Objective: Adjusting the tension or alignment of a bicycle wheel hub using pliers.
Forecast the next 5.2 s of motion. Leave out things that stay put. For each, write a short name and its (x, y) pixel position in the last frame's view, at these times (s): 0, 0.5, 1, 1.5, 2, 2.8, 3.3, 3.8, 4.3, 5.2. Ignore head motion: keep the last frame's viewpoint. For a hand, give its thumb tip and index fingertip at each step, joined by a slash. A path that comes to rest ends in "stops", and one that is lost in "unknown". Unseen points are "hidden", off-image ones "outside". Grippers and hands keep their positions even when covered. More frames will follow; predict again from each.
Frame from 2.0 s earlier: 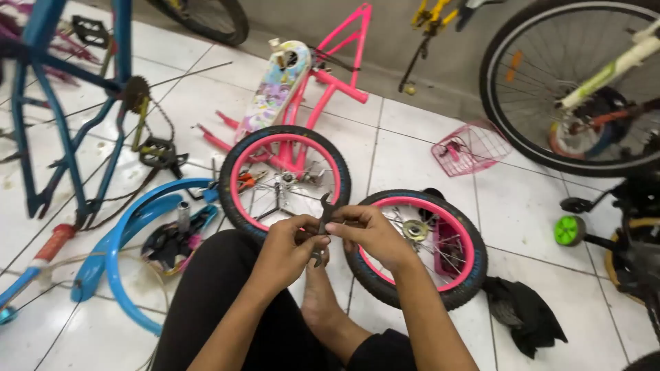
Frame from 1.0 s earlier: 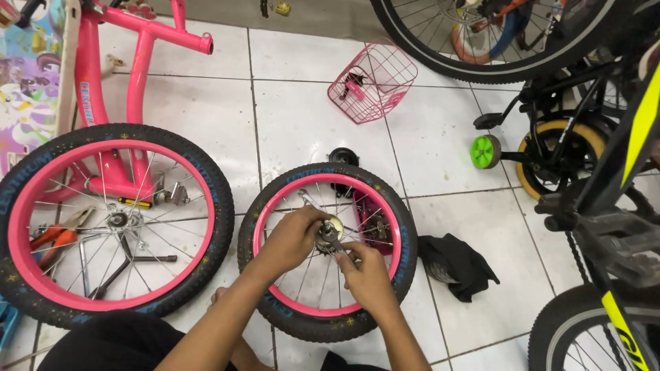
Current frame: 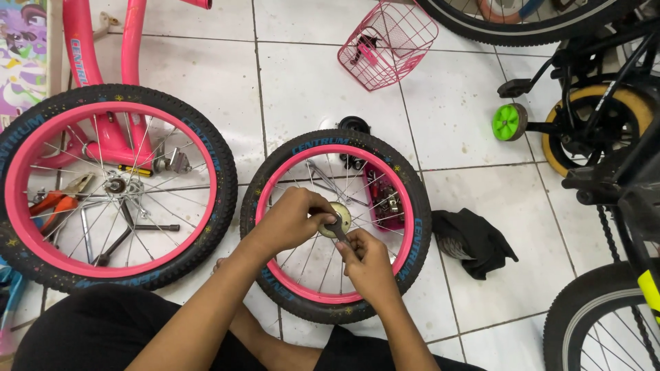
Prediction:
metal open-end wrench: (345, 240) (345, 240) (375, 243) (367, 238) (375, 217) (364, 200) (383, 199) (353, 231) (351, 232) (356, 232)
right hand: (341, 246)/(340, 248) (338, 243)/(338, 245) (375, 236)/(366, 236) (369, 230)/(361, 227) (381, 214)/(389, 216) (368, 199)/(384, 175) (387, 187)/(392, 173) (352, 232)/(347, 231) stops

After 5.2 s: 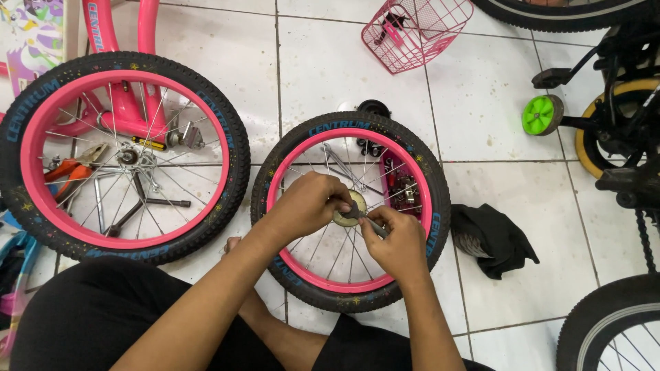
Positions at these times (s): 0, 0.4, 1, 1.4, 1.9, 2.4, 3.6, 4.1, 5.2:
metal open-end wrench: (373, 226) (368, 229) (336, 236) (331, 245) (378, 221) (377, 223) (365, 226) (375, 224) (370, 223)
right hand: (365, 222)/(368, 224) (360, 225)/(360, 227) (329, 227)/(328, 226) (331, 243)/(330, 226) (348, 226)/(362, 221) (339, 226)/(358, 208) (337, 222)/(350, 199) (343, 220)/(358, 199) (346, 224)/(357, 200)

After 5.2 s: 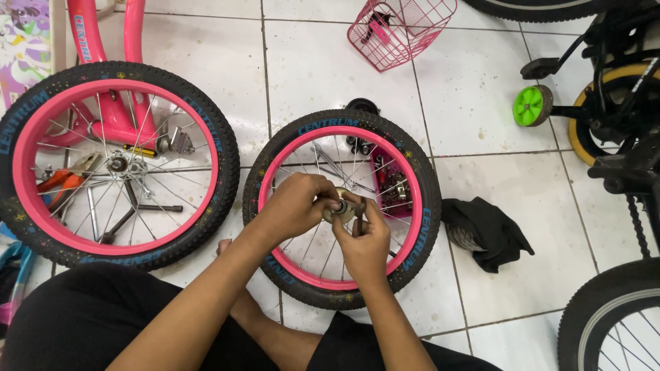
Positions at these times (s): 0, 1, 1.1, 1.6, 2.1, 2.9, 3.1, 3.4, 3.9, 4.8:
metal open-end wrench: (360, 217) (364, 217) (362, 217) (362, 205) (379, 215) (341, 236) (337, 236) (334, 237) (340, 233) (372, 199)
right hand: (336, 220)/(346, 195) (335, 217)/(350, 195) (332, 214)/(347, 195) (333, 210)/(344, 190) (375, 206)/(359, 220) (336, 227)/(328, 229) (334, 223)/(326, 226) (332, 225)/(323, 226) (338, 221)/(329, 226) (359, 202)/(356, 198)

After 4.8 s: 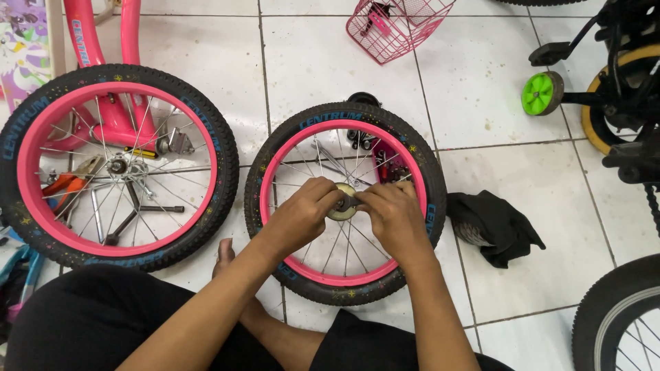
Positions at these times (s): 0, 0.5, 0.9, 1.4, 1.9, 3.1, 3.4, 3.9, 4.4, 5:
metal open-end wrench: (371, 199) (382, 197) (374, 234) (351, 244) (334, 244) (351, 227) (364, 217) (363, 213) (276, 203) (256, 160)
pink-rimmed wheel with silver hub: (118, 167) (118, 167) (118, 167) (118, 167) (118, 167) (118, 167) (118, 167) (118, 167) (118, 167) (148, 191)
pink-rimmed wheel with brass hub: (344, 203) (346, 204) (338, 207) (340, 210) (341, 209) (343, 211) (341, 208) (310, 211) (297, 190) (297, 190)
left hand: (327, 195)/(341, 199) (333, 216)/(337, 194) (342, 213)/(343, 204) (340, 212)/(343, 218) (336, 207)/(339, 210) (325, 200)/(341, 205) (327, 199)/(341, 204) (298, 213)/(310, 202) (135, 235)/(134, 206) (87, 249)/(3, 239)
right hand: (359, 202)/(356, 198) (382, 203)/(378, 196) (365, 234)/(369, 224) (342, 239)/(345, 232) (326, 234)/(333, 227) (345, 224)/(343, 218) (353, 219)/(350, 213) (347, 226)/(355, 209) (260, 220)/(271, 199) (248, 177)/(275, 151)

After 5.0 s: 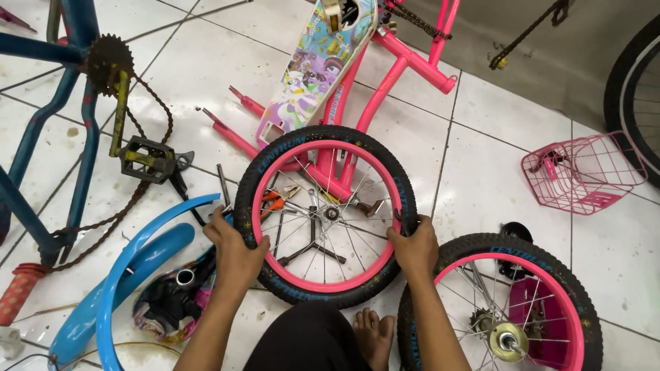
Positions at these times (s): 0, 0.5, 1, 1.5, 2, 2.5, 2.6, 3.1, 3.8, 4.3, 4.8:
metal open-end wrench: (399, 222) (421, 216) (294, 207) (303, 200) (305, 199) (311, 200) (320, 197) (403, 228) (473, 249) (484, 257) (552, 348)
orange-handled pliers: (275, 201) (275, 201) (275, 205) (275, 208) (274, 212) (242, 206) (241, 204) (368, 231) (438, 255) (436, 256) (467, 308)
pink-rimmed wheel with silver hub: (326, 215) (335, 211) (347, 211) (354, 203) (357, 203) (360, 202) (343, 209) stops
left hand: (265, 240)/(221, 208) (278, 233)/(236, 199) (265, 216)/(276, 198) (275, 213)/(274, 189) (279, 228)/(268, 201) (235, 234)/(225, 197) (242, 234)/(219, 196) (376, 274)/(363, 229) (450, 269)/(436, 240) (437, 282)/(439, 257) (480, 329)/(467, 321)
right hand: (390, 233)/(416, 220) (405, 224)/(426, 211) (262, 242)/(290, 190) (278, 226)/(305, 182) (279, 227)/(304, 182) (288, 210)/(312, 185) (299, 201)/(315, 195) (387, 236)/(384, 242) (454, 265)/(452, 251) (472, 276)/(472, 261) (576, 362)/(569, 356)

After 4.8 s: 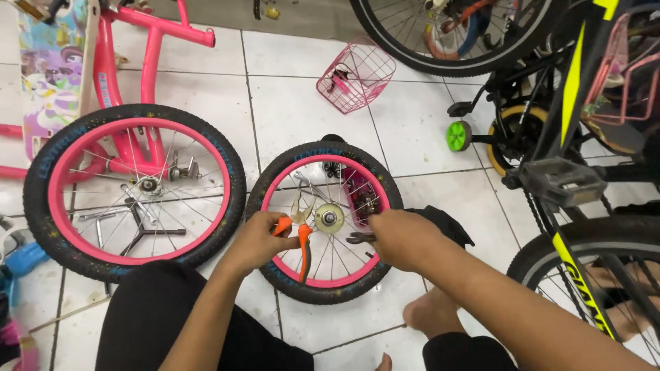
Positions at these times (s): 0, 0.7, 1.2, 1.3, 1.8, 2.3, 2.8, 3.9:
metal open-end wrench: (363, 238) (382, 232) (390, 226) (390, 226) (391, 230) (392, 227) (386, 247) (395, 228)
orange-handled pliers: (296, 229) (334, 250) (343, 254) (342, 255) (357, 247) stops
pink-rimmed wheel with brass hub: (325, 221) (357, 222) (366, 223) stops
left hand: (298, 245)/(283, 243) (329, 265)/(316, 261) (337, 270)/(324, 265) (335, 270)/(323, 264) (370, 266)/(341, 264) (365, 264)/(339, 262) (364, 264)/(335, 261) (363, 266)/(335, 257)
right hand: (379, 243)/(380, 239) (371, 229)/(369, 222) (384, 233)/(379, 227) (384, 233)/(378, 228) (386, 232)/(381, 224) (386, 229)/(374, 237) (386, 252)/(377, 250) (395, 232)/(387, 235)

